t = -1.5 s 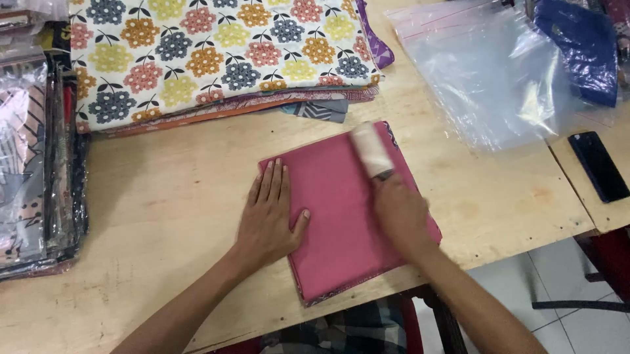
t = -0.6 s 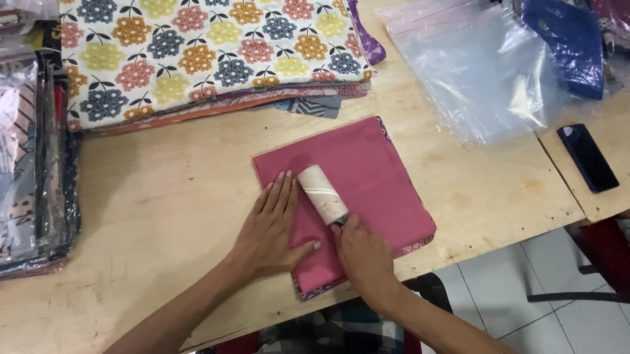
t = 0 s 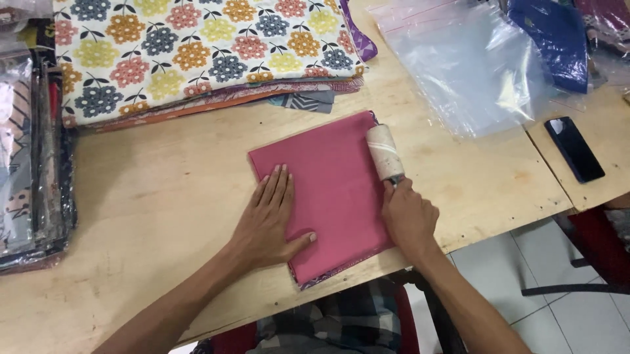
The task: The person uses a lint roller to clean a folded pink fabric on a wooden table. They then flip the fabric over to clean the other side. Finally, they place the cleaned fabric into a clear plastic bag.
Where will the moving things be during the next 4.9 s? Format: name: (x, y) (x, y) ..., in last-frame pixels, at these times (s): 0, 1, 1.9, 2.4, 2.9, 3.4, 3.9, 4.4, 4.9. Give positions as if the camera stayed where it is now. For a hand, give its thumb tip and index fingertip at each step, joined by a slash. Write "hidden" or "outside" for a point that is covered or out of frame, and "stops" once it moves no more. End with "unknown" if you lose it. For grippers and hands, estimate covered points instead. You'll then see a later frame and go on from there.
lint roller: (385, 153) (397, 169) (421, 188) (344, 223) (352, 211) (404, 188) (346, 229) (433, 198) (352, 230)
left hand: (316, 240)/(292, 180) (325, 262)/(303, 190) (329, 279)/(307, 202) (325, 253)/(306, 193) (327, 266)/(303, 193) (328, 274)/(307, 199) (330, 268)/(316, 198) stops
right hand: (386, 184)/(401, 197) (399, 200)/(412, 214) (423, 221)/(437, 234) (355, 259)/(367, 259) (364, 250)/(380, 248) (403, 220)/(412, 232) (361, 265)/(375, 266) (431, 231)/(441, 243) (360, 268)/(378, 272)

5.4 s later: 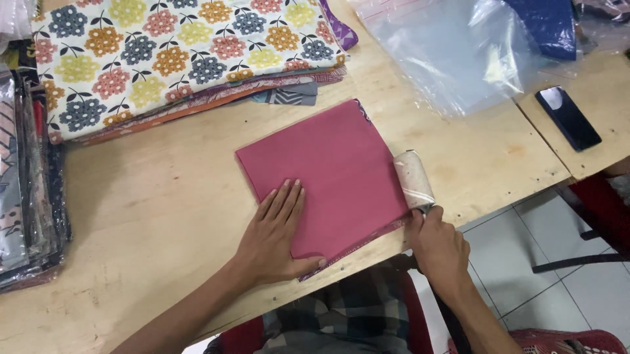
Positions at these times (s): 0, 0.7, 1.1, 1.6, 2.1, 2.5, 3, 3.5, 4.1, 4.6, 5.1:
lint roller: (414, 181) (316, 198) (386, 155) (313, 160) (337, 130) (362, 112) (302, 139) (349, 111) (289, 142) (353, 106) (291, 159)
left hand: (327, 267)/(305, 195) (316, 238)/(283, 179) (315, 237)/(281, 179) (292, 196)/(257, 152) (295, 197)/(255, 151) (293, 195)/(256, 153) (290, 189)/(254, 150) (283, 187)/(249, 149) (283, 190)/(254, 154) (283, 190)/(254, 155) (276, 195)/(256, 155)
right hand: (416, 212)/(428, 226) (331, 232)/(349, 236) (393, 186)/(409, 197) (326, 194)/(346, 196) (344, 159)/(365, 165) (363, 140)/(378, 152) (314, 167)/(334, 172) (353, 145)/(370, 151) (300, 169)/(321, 173) (357, 133)/(370, 149) (300, 192)/(323, 196)

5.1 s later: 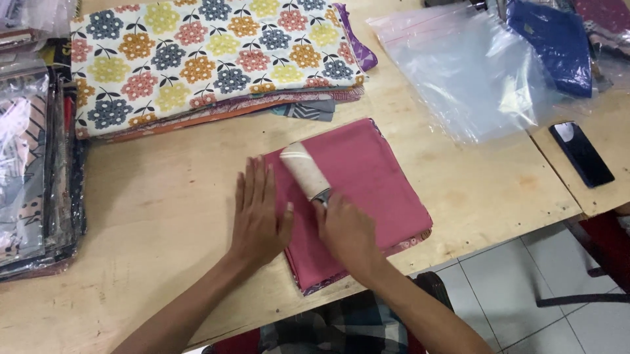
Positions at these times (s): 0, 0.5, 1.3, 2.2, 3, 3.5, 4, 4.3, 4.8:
lint roller: (305, 172) (278, 162) (371, 123) (310, 155) (308, 174) (316, 170) (389, 138) (363, 141) (297, 186)
left hand: (289, 206)/(273, 166) (284, 208)/(267, 164) (288, 204)/(267, 169) (295, 213)/(277, 175) (293, 210)/(275, 170) (298, 216)/(283, 177) stops
right hand: (312, 205)/(334, 212) (286, 191)/(303, 200) (372, 148)/(383, 163) (318, 185)/(336, 194) (315, 208)/(336, 213) (325, 201)/(344, 208) (391, 167)/(405, 180) (366, 174)/(380, 186) (305, 217)/(323, 227)

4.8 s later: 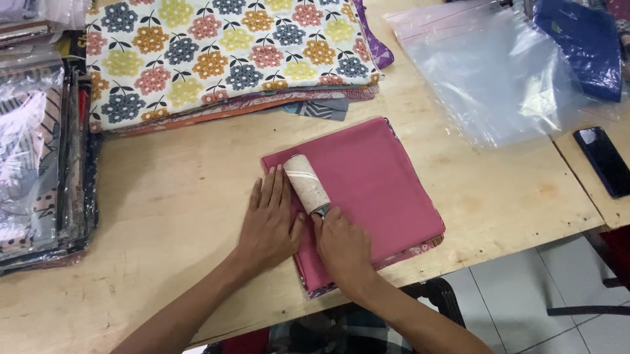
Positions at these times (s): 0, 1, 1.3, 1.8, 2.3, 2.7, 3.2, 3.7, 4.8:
lint roller: (307, 185) (336, 201) (337, 201) (418, 163) (349, 221) (422, 188) (346, 249) (441, 210) (433, 211)
left hand: (303, 217)/(289, 177) (326, 236)/(312, 188) (329, 241)/(311, 189) (328, 242)/(312, 193) (343, 270)/(321, 202) (343, 272)/(322, 202) (347, 281)/(324, 204) stops
right hand: (314, 217)/(332, 227) (344, 234)/(361, 241) (346, 234)/(366, 246) (419, 196)/(432, 211) (359, 255)/(378, 266) (423, 221)/(439, 239) (354, 288)/(375, 296) (442, 244)/(453, 264) (437, 244)/(445, 262)

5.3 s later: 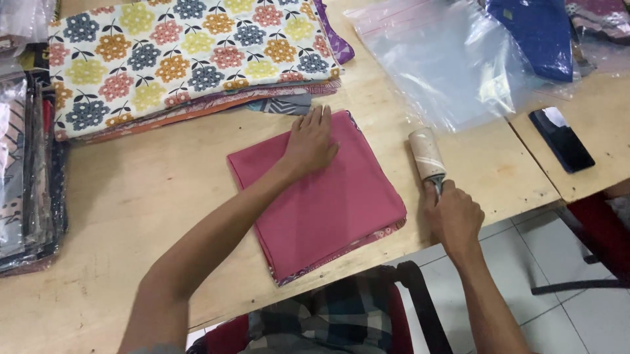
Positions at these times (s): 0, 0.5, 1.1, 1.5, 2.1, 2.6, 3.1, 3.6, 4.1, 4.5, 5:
folded pink fabric: (317, 195) (318, 193) (295, 149) (270, 55) (302, 191) (271, 213) (266, 216) (286, 218) (288, 216) stops
left hand: (337, 147)/(329, 111) (343, 125)/(341, 115) (249, 57)/(251, 70) unknown
right hand: (430, 185)/(443, 200) (370, 173)/(391, 147) (366, 143)/(357, 149) (390, 77)/(382, 79) (356, 256)/(335, 229) (217, 319)/(215, 284) (318, 184)/(339, 183) (353, 206)/(365, 210) (282, 178)/(285, 149) (301, 167)/(307, 140) (321, 205)/(329, 173)

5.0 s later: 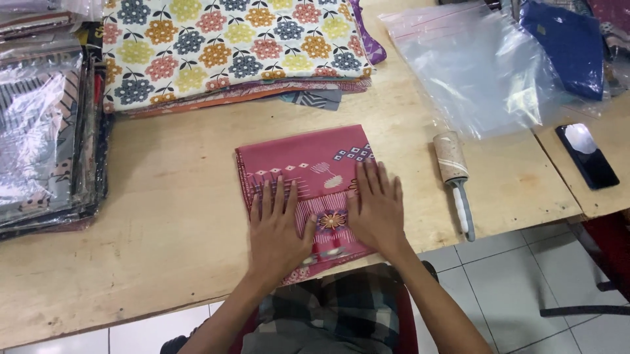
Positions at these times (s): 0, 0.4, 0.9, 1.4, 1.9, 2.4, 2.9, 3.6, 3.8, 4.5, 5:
lint roller: (451, 161) (450, 160) (385, 180) (277, 228) (357, 198) (379, 206) (300, 235) (387, 208) (389, 208) (398, 203) (293, 202)
left hand: (316, 219)/(295, 183) (307, 257)/(291, 219) (265, 231)/(259, 206) (274, 246)/(265, 209) (276, 243)/(263, 206) (279, 247)/(265, 212) (289, 245)/(274, 204) (292, 243)/(275, 203) (294, 245)/(277, 206) (304, 242)/(279, 202) (317, 264)/(330, 238)
right hand: (349, 193)/(359, 163) (432, 184)/(475, 174) (396, 216)/(404, 215) (290, 266)/(310, 261) (368, 245)/(388, 236) (381, 240)/(396, 246) (313, 273)/(335, 264) (389, 249)/(403, 263) (389, 247)/(401, 258) (398, 244)/(411, 257) (335, 226)/(339, 216)

